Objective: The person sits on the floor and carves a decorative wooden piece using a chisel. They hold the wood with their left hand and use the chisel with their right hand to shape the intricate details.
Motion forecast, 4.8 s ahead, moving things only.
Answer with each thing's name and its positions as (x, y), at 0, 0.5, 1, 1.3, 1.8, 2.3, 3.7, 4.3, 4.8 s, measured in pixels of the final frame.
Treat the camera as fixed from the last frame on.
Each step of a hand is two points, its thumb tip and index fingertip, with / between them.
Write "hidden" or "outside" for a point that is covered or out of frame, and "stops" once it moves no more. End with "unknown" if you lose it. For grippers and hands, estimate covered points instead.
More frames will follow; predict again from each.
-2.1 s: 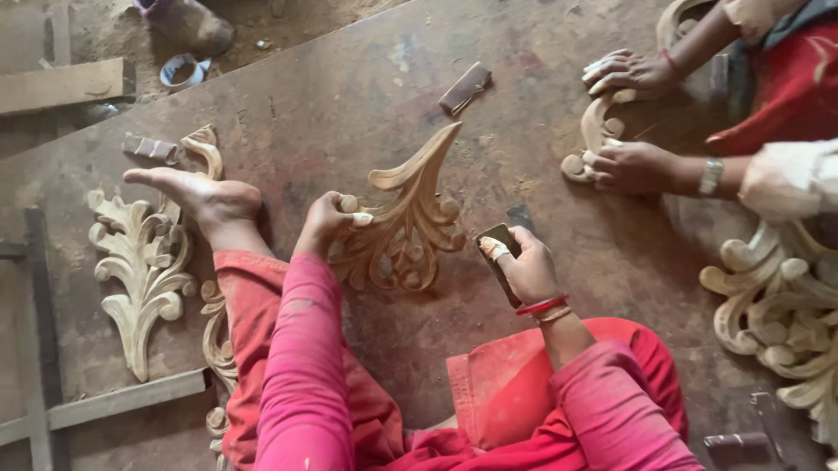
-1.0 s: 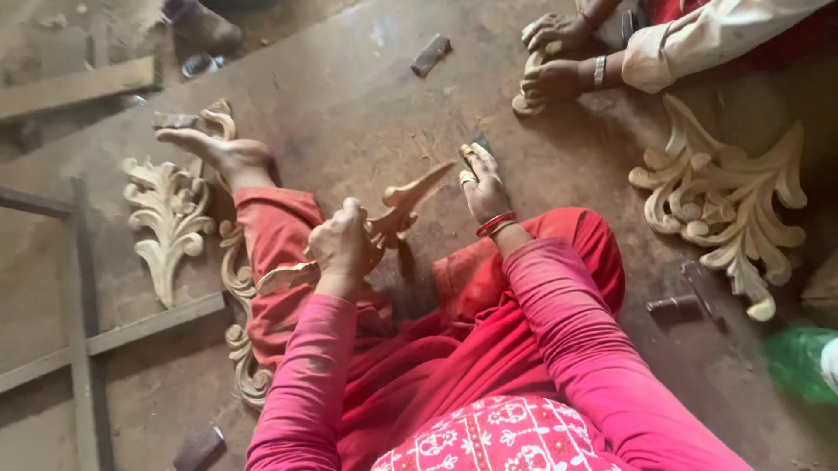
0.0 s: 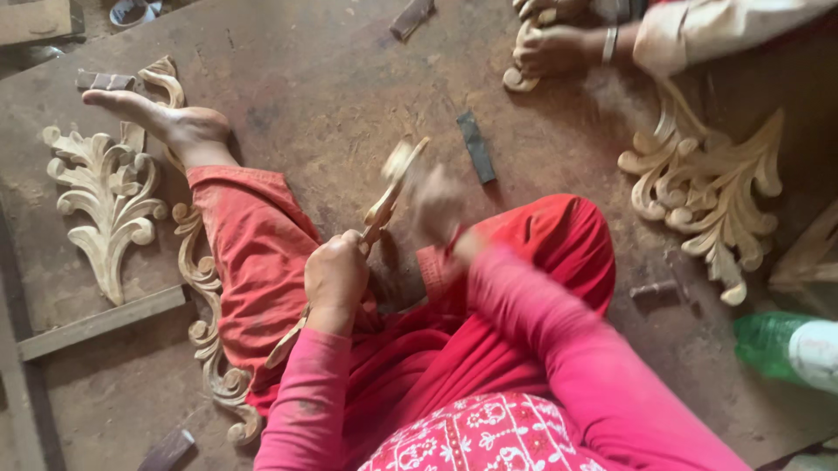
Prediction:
right hand: (410, 188)/(396, 166) (414, 188)/(397, 165) (430, 153)/(411, 126) (406, 203)/(397, 196) (435, 166)/(422, 150) (412, 179)/(402, 157) (374, 196)/(379, 185) (394, 222)/(393, 210) (388, 234)/(372, 214)

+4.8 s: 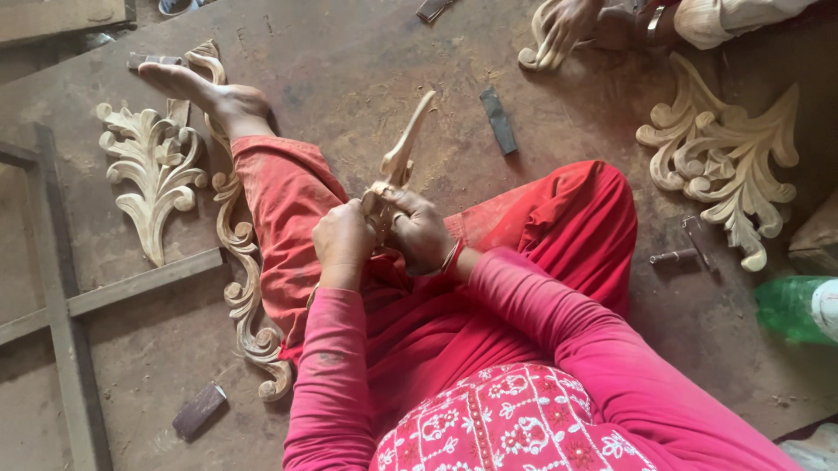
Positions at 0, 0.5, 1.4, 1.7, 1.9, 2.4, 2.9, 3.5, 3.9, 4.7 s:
carved wooden leaf ornament with pointed tip: (384, 190) (383, 189) (384, 190) (383, 194) (387, 194) (390, 190) (379, 189) (368, 214) (362, 181) (373, 165)
wide grey sandpaper piece: hidden hidden hidden (423, 173) (415, 179) (393, 195) (390, 209) (377, 173) (399, 173) hidden
left hand: (367, 211)/(358, 215) (377, 205)/(360, 218) (364, 211)/(356, 221) (374, 210)/(356, 223) (372, 215)/(355, 226) (368, 215)/(359, 225) (363, 210)/(351, 224) (342, 201)/(339, 194) (329, 145)/(299, 116) (367, 212)/(363, 207)
right hand: (393, 209)/(379, 189) (379, 215)/(366, 191) (368, 220)/(363, 196) (395, 212)/(380, 185) (374, 208)/(354, 194) (391, 221)/(368, 196) (385, 212)/(366, 218) (400, 178)/(382, 137) (396, 173)/(389, 158) (408, 221)/(402, 204)

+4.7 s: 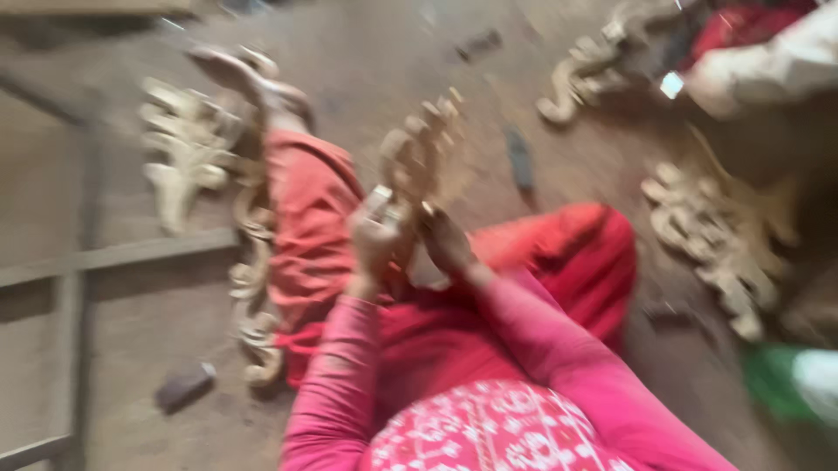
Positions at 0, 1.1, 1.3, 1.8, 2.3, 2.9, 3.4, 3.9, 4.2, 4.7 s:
carved wooden leaf ornament with pointed tip: (415, 164) (433, 200) (425, 198) (434, 194) (422, 197) (417, 184) (395, 186) (388, 193) (386, 196) (408, 192)
wide grey sandpaper piece: hidden hidden hidden hidden hidden (455, 218) (474, 225) (489, 227) stops
narrow dark sanding strip: (519, 158) (519, 158) (519, 158) (519, 158) (519, 158) (519, 158) (519, 158) (499, 167) (441, 209) (424, 231)
left hand: (402, 206)/(399, 201) (421, 236)/(412, 220) (410, 230)/(408, 217) (420, 229)/(422, 218) (407, 225)/(409, 220) (397, 229)/(397, 224) (385, 229)/(386, 224) (373, 233)/(372, 230) (378, 228)/(376, 224) (397, 226)/(399, 222)
right hand: (431, 227)/(428, 211) (417, 283)/(416, 264) (413, 283)/(414, 253) (416, 276)/(414, 259) (412, 277)/(410, 254) (427, 232)/(434, 233) (440, 228)/(453, 222) (502, 178)/(504, 165) (426, 224)/(435, 229) (404, 246)/(404, 246)

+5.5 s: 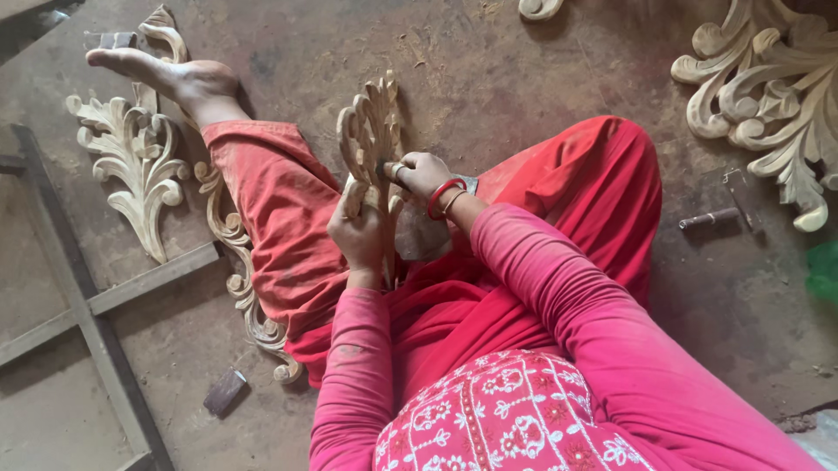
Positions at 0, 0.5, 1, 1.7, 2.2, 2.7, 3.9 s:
narrow dark sanding strip: (390, 171) (394, 168) (390, 152) (385, 125) (420, 125) (389, 129) (392, 134)
left hand: (369, 191)/(369, 187) (380, 189)/(382, 182) (388, 190)/(379, 176) (368, 198)/(367, 185) (384, 198)/(376, 181) stops
right hand: (388, 167)/(399, 175) (386, 164)/(391, 164) (387, 166)/(385, 172) (379, 125)/(388, 121) (388, 119)/(395, 116) (385, 122)/(392, 122) (386, 127)/(393, 132)

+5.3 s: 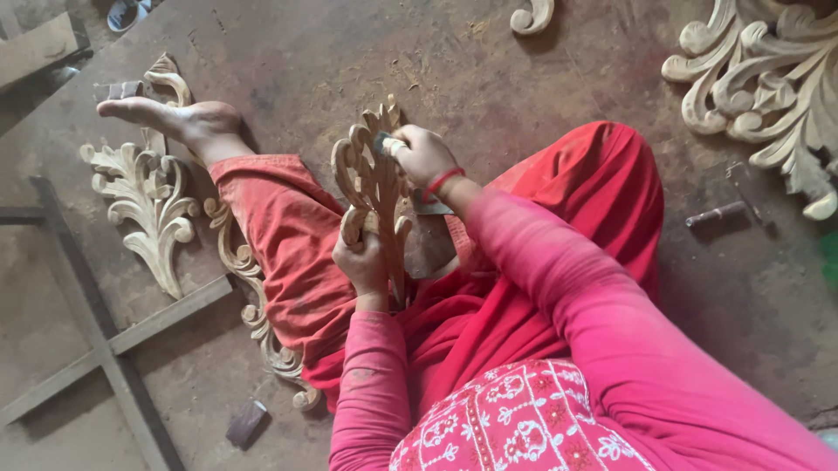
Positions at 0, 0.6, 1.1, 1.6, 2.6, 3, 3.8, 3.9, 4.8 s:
carved wooden leaf ornament with pointed tip: (375, 177) (372, 163) (384, 158) (386, 165) (379, 161) (388, 158) (366, 167) (364, 162) (366, 175)
narrow dark sanding strip: (385, 145) (402, 169) (395, 156) (397, 165) (386, 161) (393, 163) hidden hidden (373, 163)
left hand: (369, 218)/(364, 208) (379, 204)/(373, 192) (387, 215)/(383, 195) (386, 217)/(382, 194) (386, 206)/(379, 191) (392, 206)/(384, 189) (376, 205)/(368, 192) stops
right hand: (380, 145)/(383, 144) (377, 162)/(383, 157) (391, 157)/(388, 157) (387, 157)/(382, 164) (392, 157)/(392, 154) (389, 158)/(397, 158) (365, 166)/(375, 168) (367, 162)/(376, 161) (369, 167)/(361, 157)

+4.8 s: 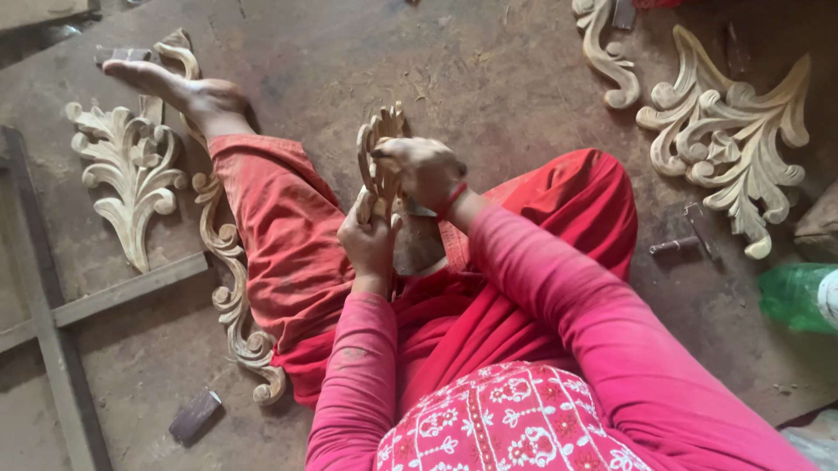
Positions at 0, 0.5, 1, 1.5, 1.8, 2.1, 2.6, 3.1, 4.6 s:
carved wooden leaf ornament with pointed tip: (380, 167) (367, 168) (366, 164) (368, 159) (382, 157) (383, 155) (393, 153) stops
narrow dark sanding strip: (389, 156) (391, 182) (423, 174) (429, 166) (394, 177) (446, 183) (449, 186) (447, 192) (444, 197)
left hand: (383, 202)/(377, 187) (351, 199)/(348, 189) (354, 200)/(355, 194) (356, 197)/(360, 189) (379, 196)/(377, 187) (383, 195)/(381, 187) (387, 193)/(385, 186) (387, 192)/(384, 179) (379, 192)/(379, 185)
right hand: (385, 160)/(379, 149) (390, 188)/(396, 179) (372, 188)/(371, 182) (368, 187)/(377, 182) (384, 185)/(392, 183) (387, 190)/(395, 187) (389, 187)/(398, 187) (390, 188)/(397, 184) (386, 195)/(390, 191)

